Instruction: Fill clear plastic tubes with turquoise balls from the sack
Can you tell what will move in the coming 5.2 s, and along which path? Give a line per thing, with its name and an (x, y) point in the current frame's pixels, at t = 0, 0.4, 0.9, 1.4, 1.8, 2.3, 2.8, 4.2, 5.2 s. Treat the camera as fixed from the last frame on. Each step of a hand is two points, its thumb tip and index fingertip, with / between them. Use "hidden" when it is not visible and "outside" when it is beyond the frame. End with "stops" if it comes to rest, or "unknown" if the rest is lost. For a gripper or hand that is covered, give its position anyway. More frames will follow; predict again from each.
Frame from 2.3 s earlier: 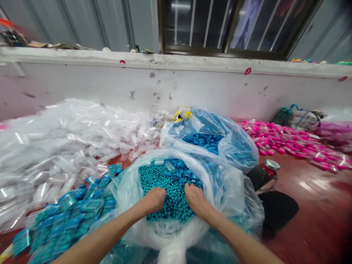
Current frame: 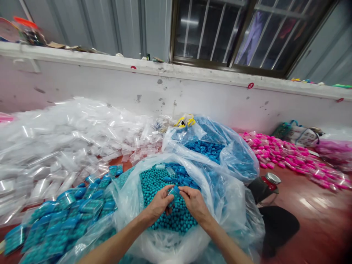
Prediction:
clear plastic tube: (172, 198) (172, 198) (171, 200) (171, 202) (171, 205) (170, 207) hidden hidden hidden
blue tube cap: (175, 191) (174, 190) (172, 193) (173, 195) (171, 196) (169, 197) hidden hidden hidden
clear plastic tube: (171, 172) (171, 172) (171, 172) (171, 172) (171, 172) (171, 172) (171, 172) hidden (177, 200)
blue tube cap: hidden hidden hidden hidden hidden hidden hidden (190, 196) (184, 192)
left hand: (176, 195)/(175, 186) (179, 197)/(177, 184) (176, 196)/(175, 186) (176, 200)/(175, 192) (178, 198)/(177, 191) (173, 200)/(174, 197) (132, 184)/(141, 180) unknown
right hand: (180, 191)/(176, 191) (179, 188)/(178, 193) (178, 192)/(176, 198) (178, 193)/(175, 188) (166, 217)/(169, 188) (159, 221)/(167, 191) (178, 192)/(173, 191) (189, 198)/(187, 194) (189, 192)/(184, 192)

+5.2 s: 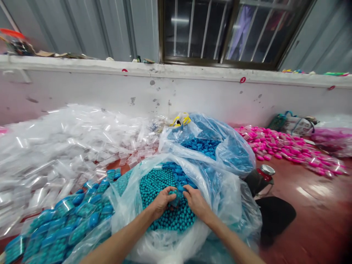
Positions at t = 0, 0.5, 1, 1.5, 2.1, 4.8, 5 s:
clear plastic tube: (174, 197) (169, 197) (165, 200) (159, 202) (162, 201) hidden hidden
blue tube cap: (181, 189) (175, 191) (170, 194) (166, 194) (164, 191) hidden hidden
left hand: (178, 193)/(176, 190) (174, 192)/(174, 184) (172, 194)/(172, 189) (167, 193)/(167, 189) (169, 195)/(169, 186) (153, 178)/(158, 173) (159, 180)/(159, 170)
right hand: (185, 189)/(182, 189) (177, 189)/(176, 189) (170, 192)/(172, 196) (172, 193)/(172, 185) (161, 217)/(162, 189) (167, 182)/(159, 180) (165, 180)/(162, 175)

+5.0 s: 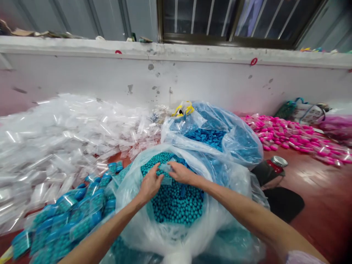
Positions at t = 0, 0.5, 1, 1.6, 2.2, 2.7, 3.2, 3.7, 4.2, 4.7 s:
clear plastic tube: hidden (169, 209) (174, 201) (172, 185) hidden hidden hidden (178, 193) (173, 192) hidden
left hand: (163, 175)/(161, 164) (170, 210)/(168, 212) (176, 217)/(180, 199) (172, 190)/(169, 169) (172, 206)/(174, 205) (177, 201)/(178, 199) unknown
right hand: (169, 174)/(165, 169) (188, 195)/(185, 200) (178, 202)/(175, 200) (177, 182)/(173, 177) (186, 184)/(183, 186) (188, 184)/(185, 181) (188, 191)/(183, 188) (187, 187)/(183, 182) (186, 193)/(183, 191) (186, 195)/(185, 198)

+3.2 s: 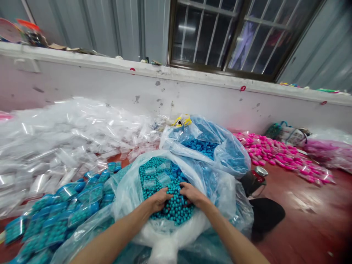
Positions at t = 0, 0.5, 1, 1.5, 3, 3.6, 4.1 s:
clear plastic tube: hidden (171, 193) (167, 192) hidden (164, 198) (175, 191) (175, 205)
blue tube cap: hidden hidden hidden hidden (166, 192) (175, 185) (174, 195)
right hand: (181, 193)/(176, 190) (180, 187)/(177, 182) (179, 194)/(177, 192) (179, 196)/(178, 200) (169, 195)/(164, 193) (173, 206)/(174, 181) (167, 222)/(171, 192)

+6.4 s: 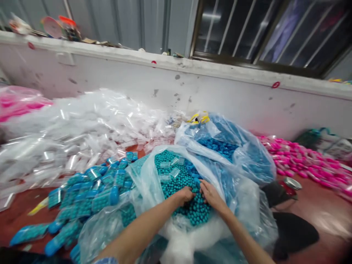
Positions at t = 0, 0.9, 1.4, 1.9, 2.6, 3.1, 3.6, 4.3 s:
clear plastic tube: hidden hidden hidden hidden (193, 189) (196, 190) (193, 192) (189, 196)
blue tube cap: hidden hidden hidden hidden hidden (200, 182) (199, 180) (192, 188)
right hand: (200, 184)/(195, 182) (203, 188)/(198, 181) (203, 186)/(198, 181) (204, 190)/(200, 189) (204, 190)/(200, 189) (202, 184)/(198, 183) (203, 185)/(198, 180) (200, 194)/(193, 193)

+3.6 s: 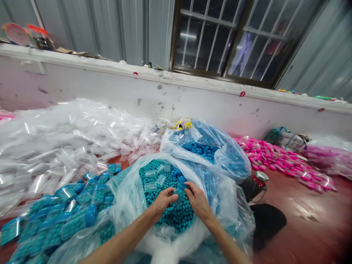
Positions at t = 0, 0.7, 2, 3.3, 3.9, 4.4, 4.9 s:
clear plastic tube: (178, 197) (173, 202) (169, 206) (94, 191) hidden hidden hidden
blue tube cap: (183, 184) (176, 193) (171, 200) (98, 186) hidden hidden hidden
right hand: (187, 189)/(182, 185) (183, 198)/(176, 198) (179, 194)/(176, 183) (168, 198)/(163, 188) (166, 186)/(163, 183) (192, 196)/(188, 195) (182, 198)/(176, 195)

